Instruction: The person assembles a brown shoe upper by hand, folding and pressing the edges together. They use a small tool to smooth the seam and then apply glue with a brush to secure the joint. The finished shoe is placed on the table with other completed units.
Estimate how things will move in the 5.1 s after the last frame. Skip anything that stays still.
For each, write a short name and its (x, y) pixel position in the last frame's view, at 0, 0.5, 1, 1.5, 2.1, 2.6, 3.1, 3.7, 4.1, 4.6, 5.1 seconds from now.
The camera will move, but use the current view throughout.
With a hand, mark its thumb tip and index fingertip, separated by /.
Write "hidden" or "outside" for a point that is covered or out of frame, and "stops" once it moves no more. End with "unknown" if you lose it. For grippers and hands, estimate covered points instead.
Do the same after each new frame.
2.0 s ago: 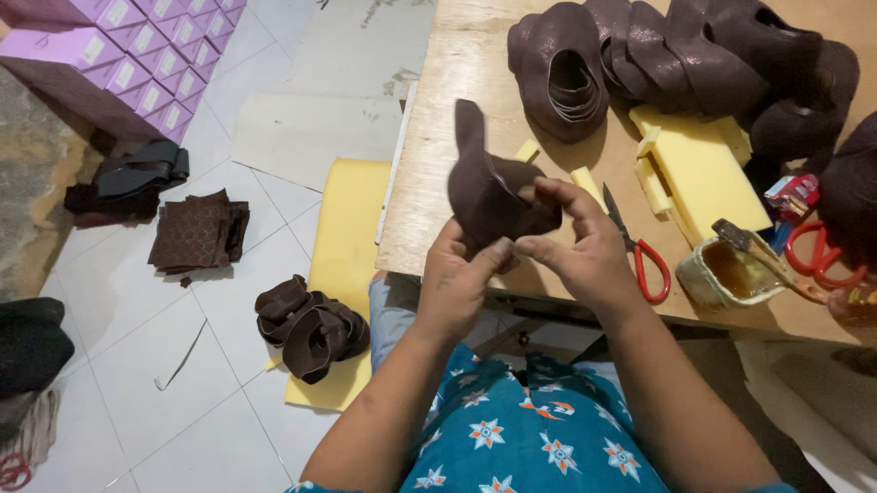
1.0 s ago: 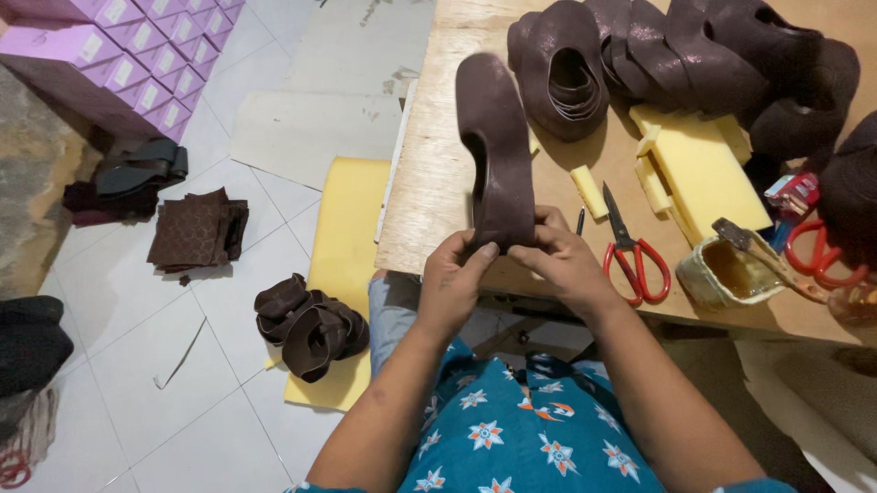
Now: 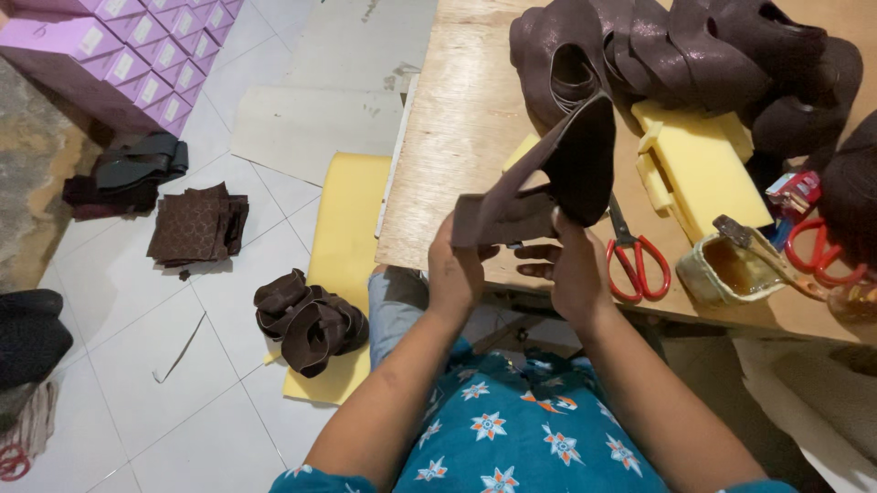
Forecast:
brown leather shoe upper: (548, 178) (557, 207) (531, 228) (584, 294) (530, 151) (544, 177) (534, 215) (527, 258) (541, 237) (486, 183) (442, 211)
left hand: (470, 220)/(484, 203) (475, 224)/(482, 203) (477, 220)/(483, 214) (497, 238)/(483, 209) (447, 214)/(470, 210) (470, 221)/(468, 207) (474, 226)/(466, 204) (488, 236)/(483, 218) (498, 246)/(493, 232) (478, 241)/(488, 239) (416, 199)/(415, 180)
right hand: (561, 214)/(533, 215) (563, 217)/(542, 220) (548, 209)/(543, 215) (535, 240)/(540, 227) (557, 225)/(546, 221) (562, 224)/(539, 221) (563, 226)/(536, 227) (548, 244)/(537, 232) (519, 247)/(520, 229) (524, 248)/(512, 224) (540, 289)/(519, 272)

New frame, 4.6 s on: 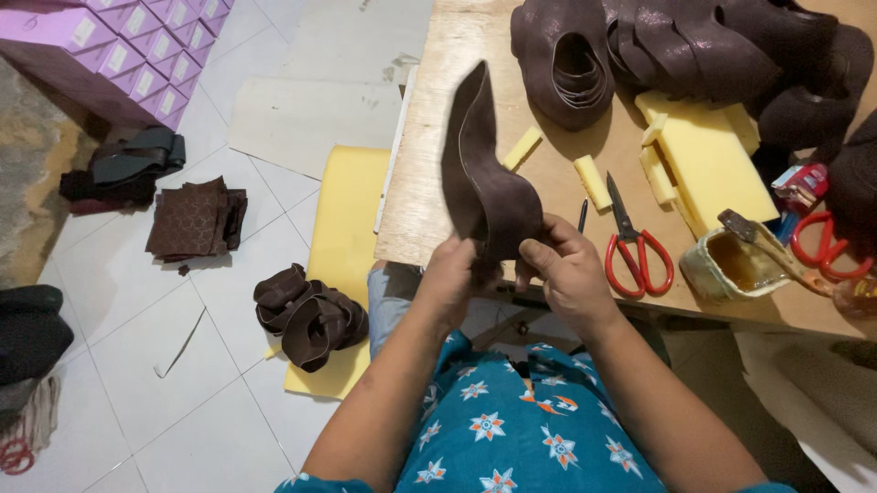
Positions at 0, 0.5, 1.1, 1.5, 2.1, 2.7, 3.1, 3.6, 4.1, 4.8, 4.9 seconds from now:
brown leather shoe upper: (486, 178) (445, 207) (444, 220) (455, 191) (260, 337) (305, 335) (298, 337) stops
nested stack of brown shoe uppers: (563, 60) (563, 60) (563, 60) (563, 60) (563, 60) (563, 60) (563, 60) (563, 60) (557, 59) (541, 143) (533, 157)
left hand: (479, 236)/(489, 234) (415, 194)/(415, 174) (418, 204)/(412, 178) (514, 254)/(491, 269) (293, 305)/(281, 302) (346, 306)/(326, 312) (379, 219)/(352, 207) (478, 179)/(475, 172) (479, 187)/(474, 184) (479, 180)/(477, 171) (478, 185)/(460, 162)
right hand: (525, 243)/(513, 219) (541, 285)/(520, 267) (547, 287)/(535, 268) (528, 246)/(520, 216) (527, 265)/(516, 215) (549, 276)/(536, 221) (521, 293)/(510, 237) (488, 302)/(496, 279) (550, 161)/(565, 96) (598, 204)/(587, 184) (563, 249)/(573, 219)

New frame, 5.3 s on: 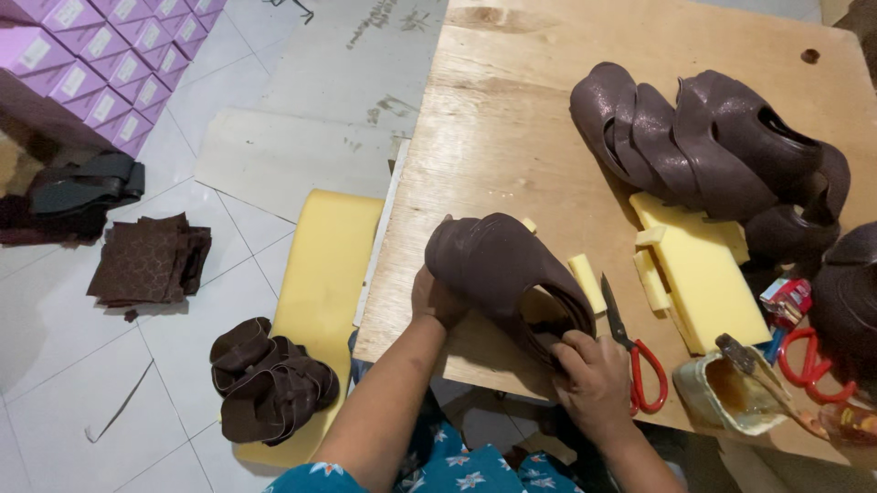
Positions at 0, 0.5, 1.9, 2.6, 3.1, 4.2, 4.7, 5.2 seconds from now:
nested stack of brown shoe uppers: (507, 281) (507, 277) (548, 157) stops
brown leather shoe upper: hidden hidden hidden (439, 403) (432, 381) (445, 324) (483, 349) (445, 311)
left hand: (469, 276)/(453, 239) (473, 272)/(457, 243) (458, 261)/(444, 248) (512, 362)/(519, 333) (531, 414)/(527, 394) (492, 321)/(497, 305) (522, 353)/(529, 349) (526, 343)/(510, 318)
right hand: (559, 373)/(555, 346) (560, 372)/(559, 345) (565, 238)/(574, 234) (544, 345)/(530, 343) (537, 356)/(535, 343) (779, 388)/(755, 405) (568, 367)/(572, 359) (547, 335)/(547, 324)

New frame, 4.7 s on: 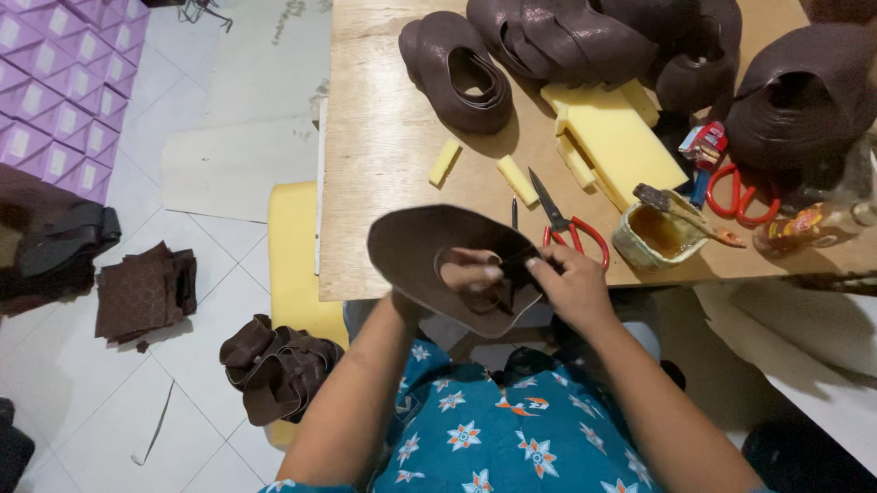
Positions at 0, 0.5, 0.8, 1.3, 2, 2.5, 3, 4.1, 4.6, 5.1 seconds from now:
brown leather shoe upper: (449, 267) (405, 241) (415, 238) (415, 241) (415, 242) (413, 242) (419, 247) (413, 240) (422, 237) (422, 239)
glue brush with orange handle: (688, 215) (688, 215) (688, 215) (688, 215) (686, 225) (682, 231) (670, 224) hidden hidden hidden
square plastic glue tub: (658, 233) (658, 233) (658, 233) (658, 233) (658, 233) (658, 233) (641, 237) (645, 233) (609, 227) (579, 199)
left hand: (484, 259)/(493, 258) (485, 249)/(466, 232) (465, 252)/(468, 212) (457, 261)/(461, 211) (456, 262)/(457, 216) (452, 252)/(454, 218) (637, 281)/(621, 193) (472, 250)/(470, 231) (481, 259)/(459, 234) (471, 250)/(459, 231)
right hand: (532, 264)/(537, 257) (507, 241)/(507, 233) (501, 241)/(511, 225) (736, 248)/(719, 260) (724, 231)/(705, 242) (714, 237)/(697, 243) (668, 249)/(691, 243) (722, 252)/(726, 242) (661, 228)/(659, 222) (633, 215)/(633, 219)

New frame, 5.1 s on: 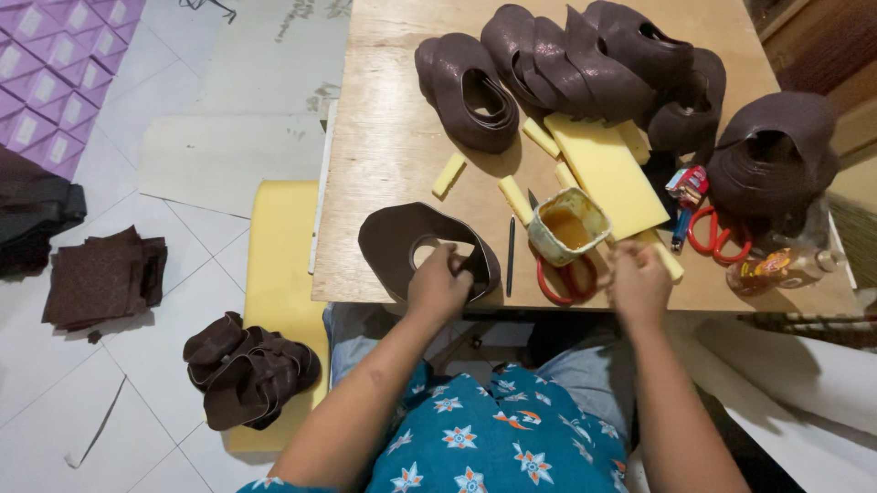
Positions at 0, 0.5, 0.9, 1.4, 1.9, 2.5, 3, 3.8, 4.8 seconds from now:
brown leather shoe upper: (415, 249) (409, 255) (409, 255) (406, 249) (393, 262) (394, 272) (395, 279) (382, 203) (374, 261)
glue brush with orange handle: hidden hidden hidden hidden (495, 278) (560, 269) (633, 260) (484, 242) (485, 237)
square plastic glue tub: (567, 226) (567, 222) (562, 258) (565, 245) stops
red-handled scissors: (559, 271) (569, 281) (626, 272) (636, 271) stops
left hand: (461, 264)/(451, 245) (577, 261)/(545, 185) (553, 299)/(539, 233) (481, 241)/(472, 220) (472, 278)/(445, 263) (450, 260)/(446, 246) (452, 264)/(441, 232) (441, 227)/(466, 196) (448, 241)/(414, 188)
right hand: (617, 245)/(616, 250) (557, 277)/(573, 275) (616, 291)/(630, 276) (545, 308)/(549, 302) (483, 280)/(490, 262) (490, 230)/(495, 235) (602, 242)/(601, 238) (463, 251)/(462, 252) (464, 243)/(477, 232)

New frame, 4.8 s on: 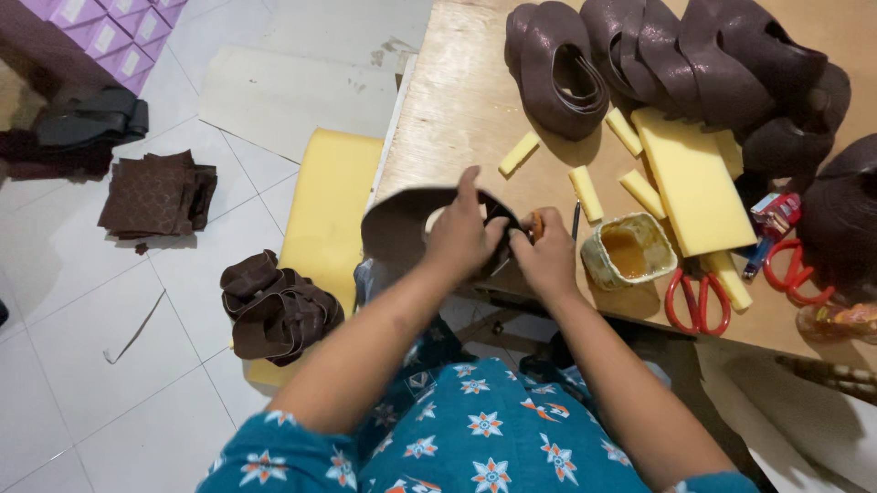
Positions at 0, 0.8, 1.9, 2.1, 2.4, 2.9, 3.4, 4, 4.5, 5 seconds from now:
brown leather shoe upper: (418, 230) (498, 336) (462, 250) (466, 270) (461, 263) (470, 266) (482, 300) (507, 272) (492, 237) (498, 226)
glue brush with orange handle: (536, 227) (553, 308) (547, 298) (553, 291) (542, 294) (521, 319) (570, 305) (575, 265) (550, 264) (561, 257)
left hand: (497, 224)/(474, 163) (494, 284)/(495, 281) (502, 281)/(500, 264) (494, 273)/(493, 253) (465, 251)/(470, 251) (492, 276)/(500, 264) (497, 350)/(500, 331) (484, 301)/(471, 256) (476, 265)/(453, 248) (502, 270)/(476, 260)
right hand: (513, 229)/(529, 220) (522, 310)/(515, 309) (511, 308)/(507, 286) (510, 296)/(501, 293) (510, 299)/(500, 284) (491, 343)/(479, 319) (529, 315)/(524, 310) (539, 264)/(535, 268) (509, 266)/(505, 261) (526, 251)/(523, 241)

